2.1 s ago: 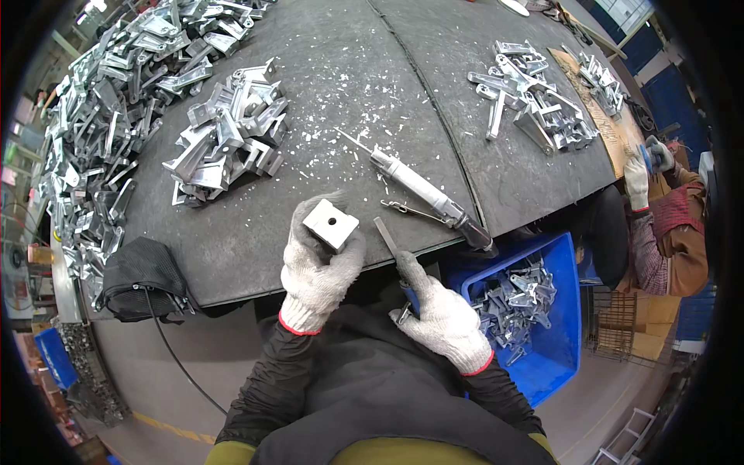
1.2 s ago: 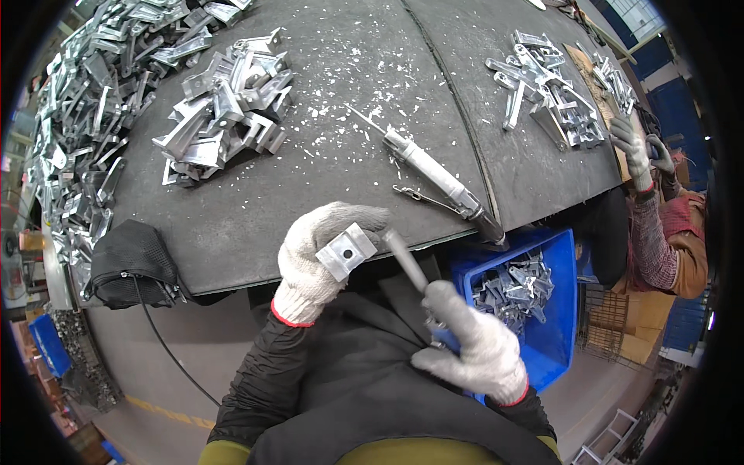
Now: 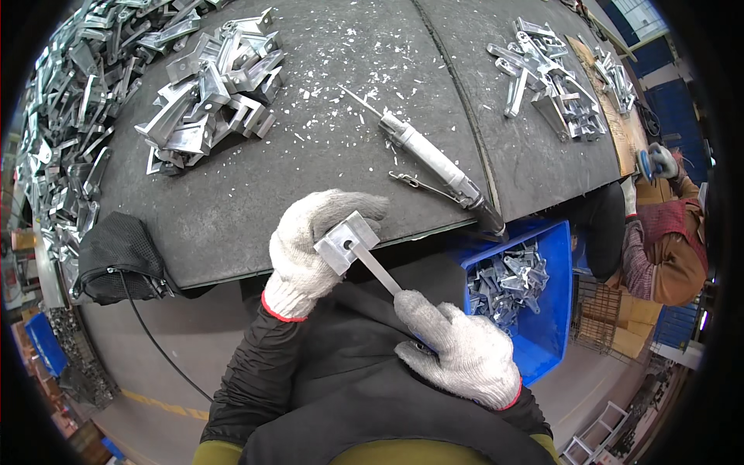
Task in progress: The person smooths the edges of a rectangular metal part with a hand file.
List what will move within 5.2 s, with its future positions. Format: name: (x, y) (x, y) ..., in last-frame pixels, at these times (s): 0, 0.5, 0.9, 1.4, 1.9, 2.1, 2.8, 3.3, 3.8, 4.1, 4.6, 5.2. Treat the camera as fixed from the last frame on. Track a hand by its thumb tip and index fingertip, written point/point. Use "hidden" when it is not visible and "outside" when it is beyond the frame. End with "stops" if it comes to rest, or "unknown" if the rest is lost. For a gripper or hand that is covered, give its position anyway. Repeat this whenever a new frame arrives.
flat hand file with blue handle: (395, 291) (384, 312) (387, 311) (396, 289) (405, 292) (403, 293) (425, 264) (421, 257) (401, 272) (400, 269) (395, 275) (392, 281)
metal bracket with square holed end: (346, 243) (345, 242) (345, 243) (348, 241) (350, 239) (350, 237) (365, 223) (368, 230) (364, 238) stops
left hand: (349, 234)/(345, 189) (331, 229)/(341, 191) (329, 224)/(351, 195) (358, 232)/(365, 198) (360, 228)/(375, 195) (360, 228)/(375, 195) (369, 214)/(380, 188) (376, 225)/(383, 196) (381, 234)/(388, 207) (374, 228)/(376, 202) (380, 236)/(381, 203) (366, 216)/(370, 197)
right hand: (404, 362)/(403, 304) (402, 392)/(394, 310) (406, 392)/(393, 310) (403, 365)/(401, 305) (409, 356)/(403, 309) (413, 350)/(403, 306) (438, 320)/(418, 278) (434, 320)/(410, 268) (405, 354)/(408, 285) (399, 357)/(401, 286) (399, 359)/(399, 288) (402, 363)/(399, 292)

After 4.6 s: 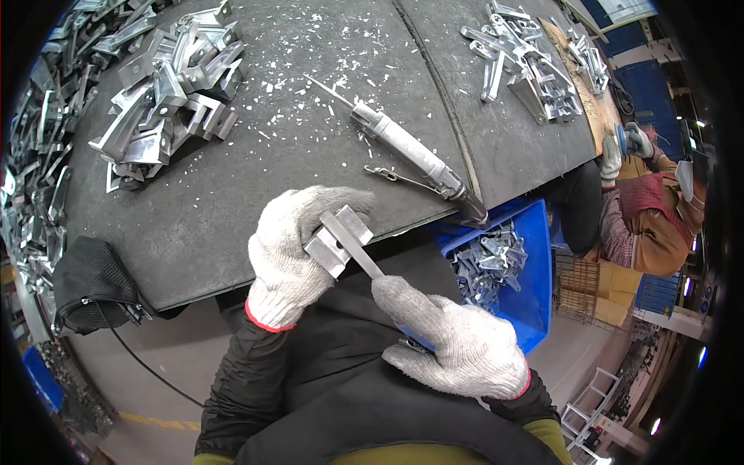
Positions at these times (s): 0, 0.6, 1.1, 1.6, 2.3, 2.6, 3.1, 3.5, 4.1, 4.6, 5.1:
flat hand file with blue handle: (378, 276) (375, 281) (375, 278) (379, 272) (377, 274) (380, 279) (404, 256) (404, 260) (405, 262) (404, 265) (384, 276)
metal bracket with square holed end: (338, 242) (338, 243) (340, 240) (343, 239) (342, 238) (342, 235) (354, 227) (347, 226) (346, 225) (345, 228) (341, 234)
left hand: (357, 236)/(356, 201) (342, 218)/(342, 194) (353, 228)/(353, 198) (354, 235)/(357, 201) (353, 231)/(358, 198) (357, 229)/(360, 197) (366, 217)/(375, 177) (364, 217)/(370, 178) (366, 215)/(367, 179) (360, 213)/(363, 180) (357, 221)/(365, 183)
right hand: (392, 361)/(383, 289) (396, 365)/(384, 293) (394, 362)/(383, 291) (394, 359)/(384, 291) (394, 357)/(384, 289) (396, 352)/(382, 292) (420, 317)/(396, 275) (424, 316)/(395, 276) (421, 317)/(394, 277) (421, 322)/(391, 280) (397, 355)/(383, 295)

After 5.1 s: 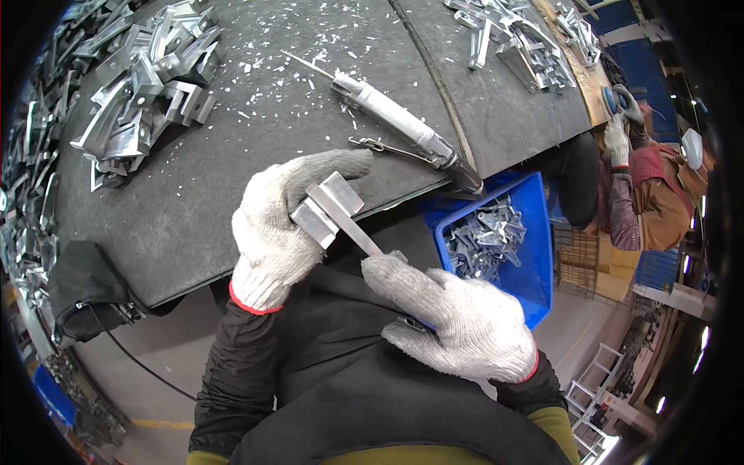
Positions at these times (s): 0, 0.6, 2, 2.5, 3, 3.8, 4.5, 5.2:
flat hand file with blue handle: (375, 253) (373, 256) (373, 228) (364, 220) (368, 215) (375, 210) (396, 242) (392, 285)
metal bracket with square holed end: (327, 210) (321, 215) (283, 223) outside hidden hidden hidden hidden
metal bracket with square holed end: hidden hidden hidden hidden (160, 52) (302, 259) (291, 213) (325, 226)
left hand: (342, 195)/(349, 156) (338, 210)/(341, 162) (315, 196)/(316, 164) (458, 12)/outside (201, 83)/(181, 66) (307, 244)/(307, 208) (344, 226)/(309, 155) (351, 205)/(334, 166)
right hand: (395, 338)/(376, 273) (394, 333)/(367, 276) (392, 323)/(380, 235) (388, 294)/(368, 222) (383, 288)/(370, 215) (382, 286)/(379, 213) (393, 343)/(396, 262) (396, 355)/(392, 303)

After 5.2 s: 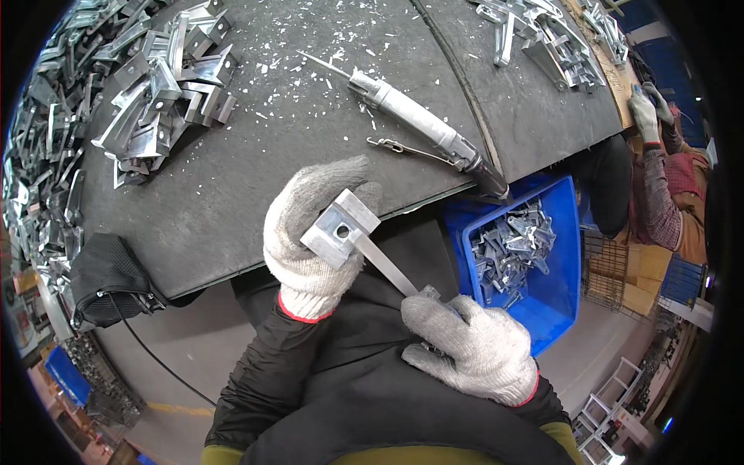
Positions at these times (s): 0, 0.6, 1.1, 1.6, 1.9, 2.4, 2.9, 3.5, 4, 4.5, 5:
flat hand file with blue handle: (410, 291) (407, 296) (410, 293) (385, 322) (433, 270) (438, 261) (411, 276) (405, 279) (394, 288) (431, 255) (433, 237)
metal bracket with square holed end: (341, 229) (339, 228) (341, 227) (341, 229) (347, 217) (358, 200) (359, 226) (361, 229) (361, 233) (375, 211) (377, 204)
left hand: (369, 208)/(351, 168) (366, 215)/(342, 168) (370, 203)/(352, 166) (368, 205)/(347, 171) (376, 198)/(360, 161) (376, 187)/(366, 153) (376, 214)/(369, 171) (381, 214)/(365, 169) (384, 208)/(372, 175) (383, 197)/(376, 164) (386, 184)/(377, 159)
right hand: (408, 362)/(409, 309) (410, 360)/(405, 307) (419, 348)/(401, 311) (407, 391)/(381, 327) (424, 343)/(423, 292) (447, 309)/(423, 278) (416, 343)/(410, 289) (416, 341)/(399, 290) (411, 375)/(393, 302) (432, 323)/(419, 273) (434, 308)/(418, 257)

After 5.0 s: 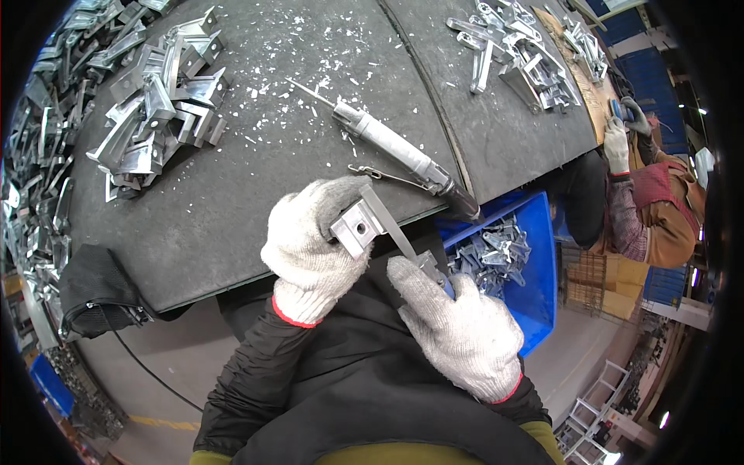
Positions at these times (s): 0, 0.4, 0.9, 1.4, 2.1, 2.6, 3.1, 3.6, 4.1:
flat hand file with blue handle: (412, 257) (405, 220) (380, 243) (373, 207) (369, 202) (417, 241) (386, 309) (388, 304) (374, 321)
metal bracket with square holed end: (359, 227) (290, 183) (523, 14) hidden hidden hidden hidden hidden hidden
metal bracket with square holed end: hidden hidden hidden (201, 107) (294, 241) (320, 253) (322, 258) stops
left hand: (368, 208)/(361, 185) (318, 172)/(291, 133) (515, 34)/outside (209, 141)/(213, 117) (323, 220)/(295, 177) (336, 249)/(345, 213) (344, 256)/(341, 215) stops
right hand: (413, 322)/(398, 275) (399, 307)/(401, 229) (375, 288)/(380, 204) (380, 283)/(382, 205) (376, 278)/(383, 203) (396, 331)/(420, 240) (392, 367)/(391, 321) (397, 362)/(391, 316) (396, 385)/(372, 329)

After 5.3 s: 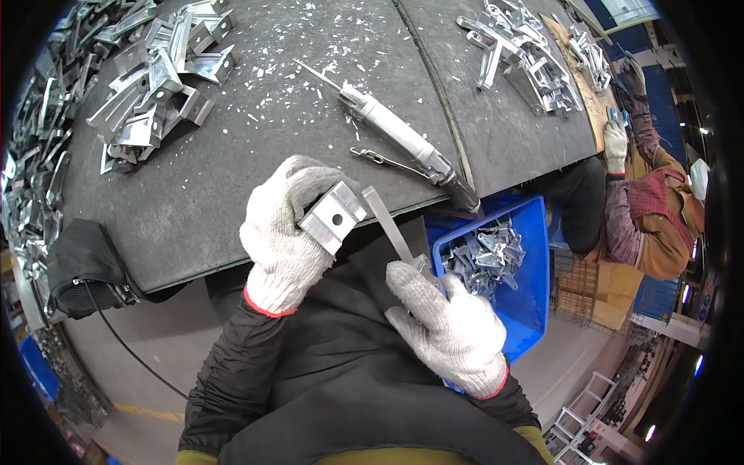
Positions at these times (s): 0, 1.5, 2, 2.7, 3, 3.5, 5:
flat hand file with blue handle: (407, 258) (378, 272) (373, 276) (359, 226) (387, 262) (379, 192) (374, 241)
metal bracket with square holed end: (334, 217) (330, 230) (327, 234) (350, 85) (537, 35) hidden hidden
metal bracket with square holed end: hidden hidden hidden hidden hidden (176, 42) (300, 209)
left hand: (337, 205)/(337, 175) (355, 226)/(348, 190) (354, 234)/(345, 195) (339, 105)/(346, 56) (544, 52)/(532, 30) (199, 43)/(193, 18) (350, 210)/(334, 174)
right hand: (402, 318)/(396, 273) (380, 345)/(365, 289) (383, 364)/(366, 292) (373, 317)/(365, 227) (377, 306)/(381, 212) (387, 282)/(389, 190) (374, 334)/(387, 244)

